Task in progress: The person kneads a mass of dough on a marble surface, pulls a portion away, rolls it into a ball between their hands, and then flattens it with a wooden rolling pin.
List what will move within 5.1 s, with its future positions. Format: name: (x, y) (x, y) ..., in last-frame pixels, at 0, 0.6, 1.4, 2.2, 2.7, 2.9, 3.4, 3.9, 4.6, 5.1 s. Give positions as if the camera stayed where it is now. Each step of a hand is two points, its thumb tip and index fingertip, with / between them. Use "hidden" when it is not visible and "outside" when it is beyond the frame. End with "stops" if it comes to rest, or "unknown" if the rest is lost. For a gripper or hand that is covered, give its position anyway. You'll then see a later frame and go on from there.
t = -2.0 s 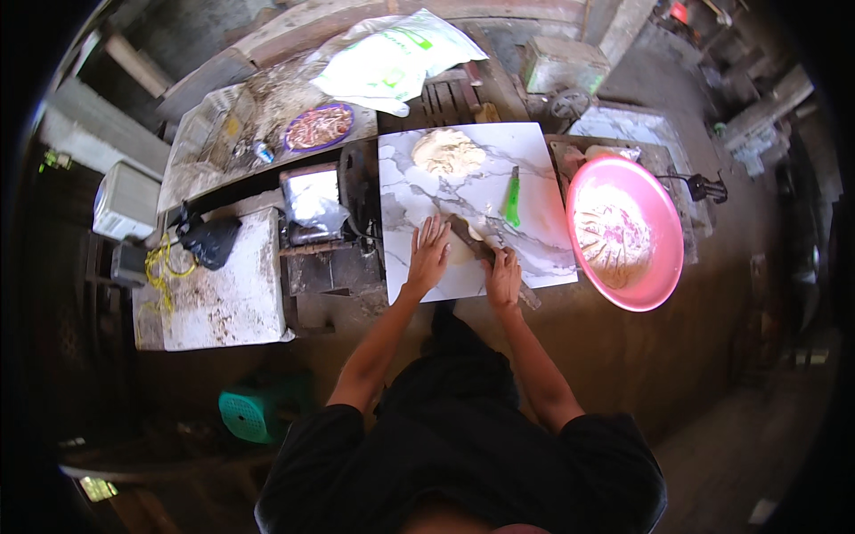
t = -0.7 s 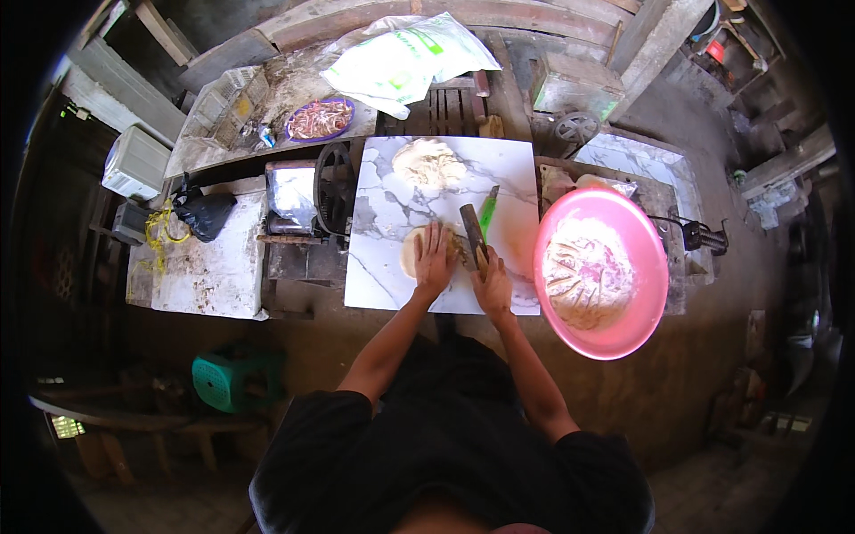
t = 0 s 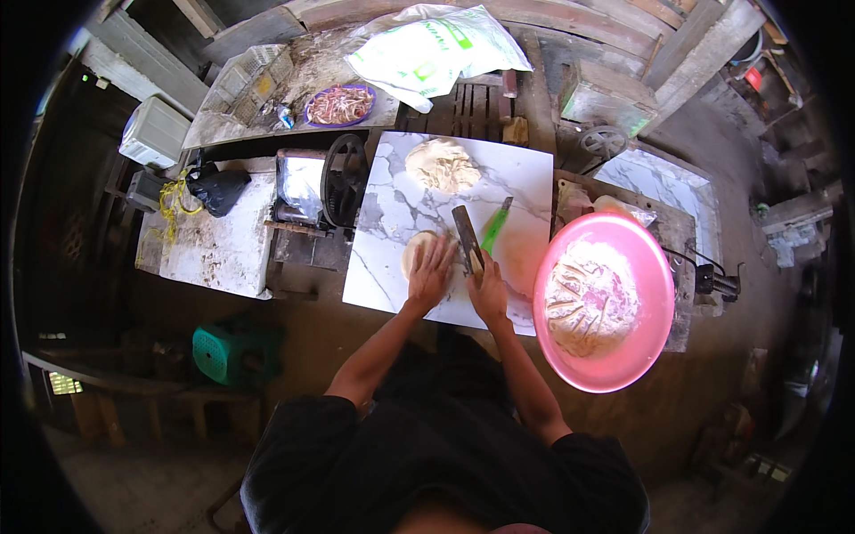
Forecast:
wooden rolling pin: (473, 251) (473, 241) (487, 267) (496, 276) (491, 287) (490, 285) (494, 278) (496, 270) (490, 290) (489, 296)
small flattened dough piece: (426, 258) (427, 244) (464, 239) (461, 275) (451, 293) (452, 289) (463, 260) (464, 256) (446, 296) (446, 296)
left hand: (451, 272)/(452, 247) (453, 274)/(450, 246) (449, 263)/(442, 239) (471, 247)/(469, 222) (468, 234)/(464, 207) (464, 238)/(459, 210) (463, 262)/(457, 234) (466, 245)/(463, 220) (472, 232)/(470, 207) (473, 224)/(474, 201)
right hand: (470, 283)/(485, 254) (477, 271)/(488, 241) (460, 278)/(472, 255) (480, 254)/(494, 231) (476, 242)/(494, 217) (472, 244)/(487, 220) unknown

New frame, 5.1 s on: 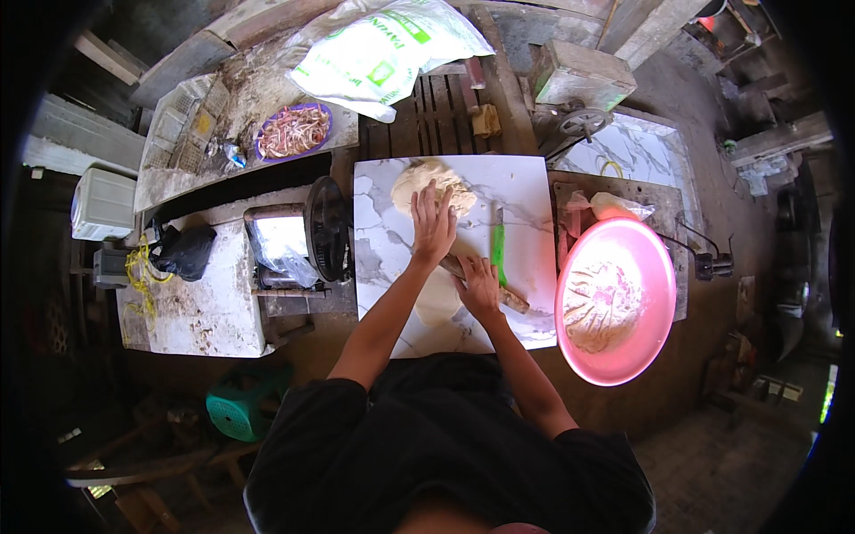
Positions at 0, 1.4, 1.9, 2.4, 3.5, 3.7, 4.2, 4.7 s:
wooden rolling pin: (481, 283) (478, 247) (486, 234) (488, 233) (472, 247) (468, 251) stops
small flattened dough piece: (438, 294) (437, 254) (452, 229) (452, 229) (437, 264) (431, 264) (431, 274) (432, 272)
left hand: (451, 215)/(448, 193) (438, 267)/(435, 247) (432, 266)/(431, 244) (445, 263)/(445, 244) (410, 231)/(391, 215) (419, 252)/(395, 235) (404, 235)/(383, 217) (403, 228)/(379, 214)
right hand: (454, 279)/(462, 259) (465, 253)/(468, 233) (471, 251)/(463, 235) (465, 247)/(468, 237) (433, 231)/(424, 203) (434, 252)/(424, 223) (425, 231)/(420, 201) (421, 229)/(418, 198)

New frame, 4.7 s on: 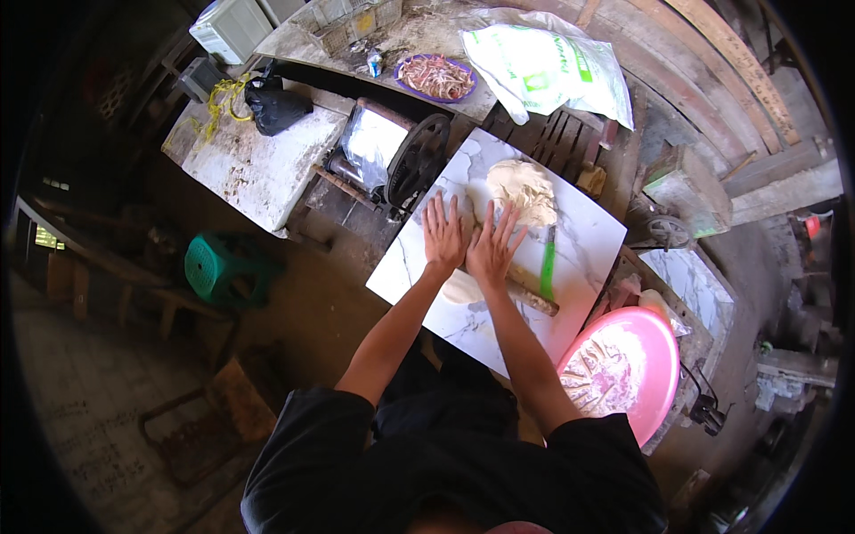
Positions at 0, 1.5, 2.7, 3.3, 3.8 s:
wooden rolling pin: (501, 283) (500, 292) (497, 294) (500, 312) (486, 317)
small flattened dough piece: (464, 276) (461, 275) (469, 263) (496, 268) (495, 268)
left hand: (463, 226)/(451, 201) (465, 241)/(454, 215) (458, 256)/(461, 233) (467, 282)/(478, 270) (482, 283)/(499, 265)
right hand: (477, 237)/(494, 210) (478, 247)/(496, 223) (481, 262)/(500, 244) (476, 303)/(493, 294) (480, 293)/(503, 291)

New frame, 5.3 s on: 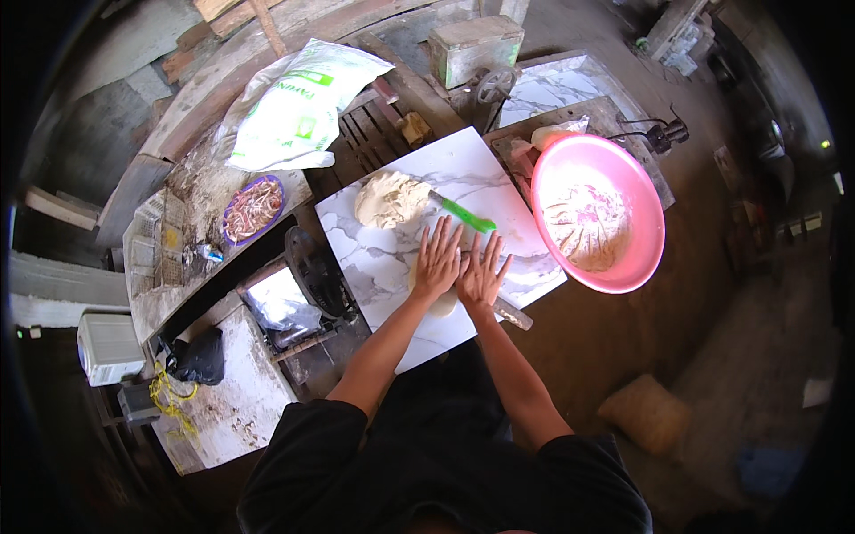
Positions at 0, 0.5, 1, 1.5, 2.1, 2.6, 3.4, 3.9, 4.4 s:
wooden rolling pin: (482, 296) (483, 279) (485, 278) (484, 295) (455, 262) (448, 243) (444, 233) (442, 241) (453, 266)
left hand: (456, 255)/(456, 229) (445, 272)/(437, 248) (453, 249)/(445, 228) (451, 237)/(443, 215) (421, 284)/(410, 274) (439, 252)/(437, 249) (436, 248)/(428, 240) (398, 247)/(400, 243) (384, 259)/(377, 253)
right hand: (466, 262)/(480, 240) (454, 275)/(458, 250) (460, 252)/(469, 228) (456, 270)/(465, 248) (445, 270)/(450, 262) (449, 255)/(449, 232) (450, 248)/(444, 223) (435, 234)/(427, 221) (446, 250)/(438, 242)

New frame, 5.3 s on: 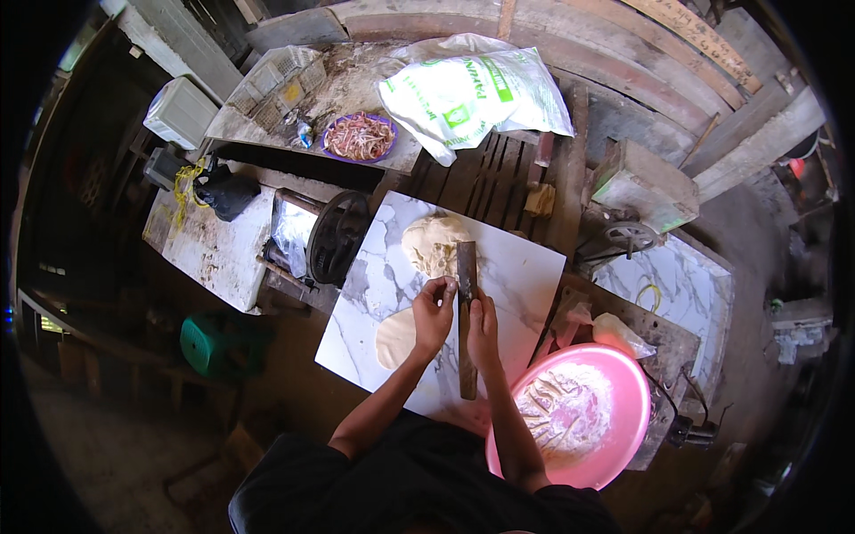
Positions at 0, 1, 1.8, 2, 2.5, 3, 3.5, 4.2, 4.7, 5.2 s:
wooden rolling pin: (468, 318) (478, 321) (493, 281) (490, 285) (479, 299) (493, 282) (495, 334) (483, 334) stops
small flattened dough piece: (401, 339) (401, 339) (439, 299) (438, 305) (438, 334) (438, 334) (464, 304) (438, 330) (428, 339) (437, 327)
left hand: (456, 287)/(456, 285) (416, 300)/(420, 291) unknown
right hand: (475, 306)/(470, 293) (458, 331)/(453, 311) (468, 290)/(469, 266) (464, 282)/(469, 258) (448, 272)/(455, 247) (468, 305)/(465, 285) (470, 335)/(477, 316) (472, 300)/(487, 279) unknown

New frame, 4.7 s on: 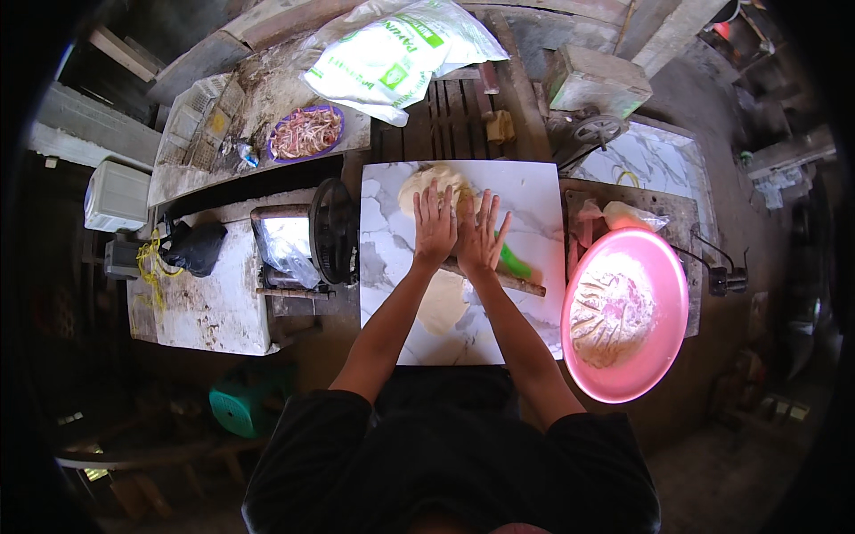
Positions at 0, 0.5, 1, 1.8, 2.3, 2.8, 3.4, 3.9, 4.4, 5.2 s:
wooden rolling pin: (486, 275) (484, 272) (491, 258) (491, 241) (477, 263) (482, 261) (490, 263) (486, 259) (511, 267) (495, 250)
small flattened dough piece: (444, 300) (445, 286) (460, 249) (453, 263) (438, 292) (430, 289) (444, 270) (458, 245) (474, 238) (448, 256)
left hand: (452, 216)/(448, 191) (452, 232)/(447, 205) (450, 250)/(448, 223) (449, 237)/(445, 215) (419, 259)/(409, 236) (435, 268)/(439, 251) (450, 275)/(451, 247) (445, 277)/(444, 252) (475, 267)/(472, 243) (463, 278)/(458, 252)

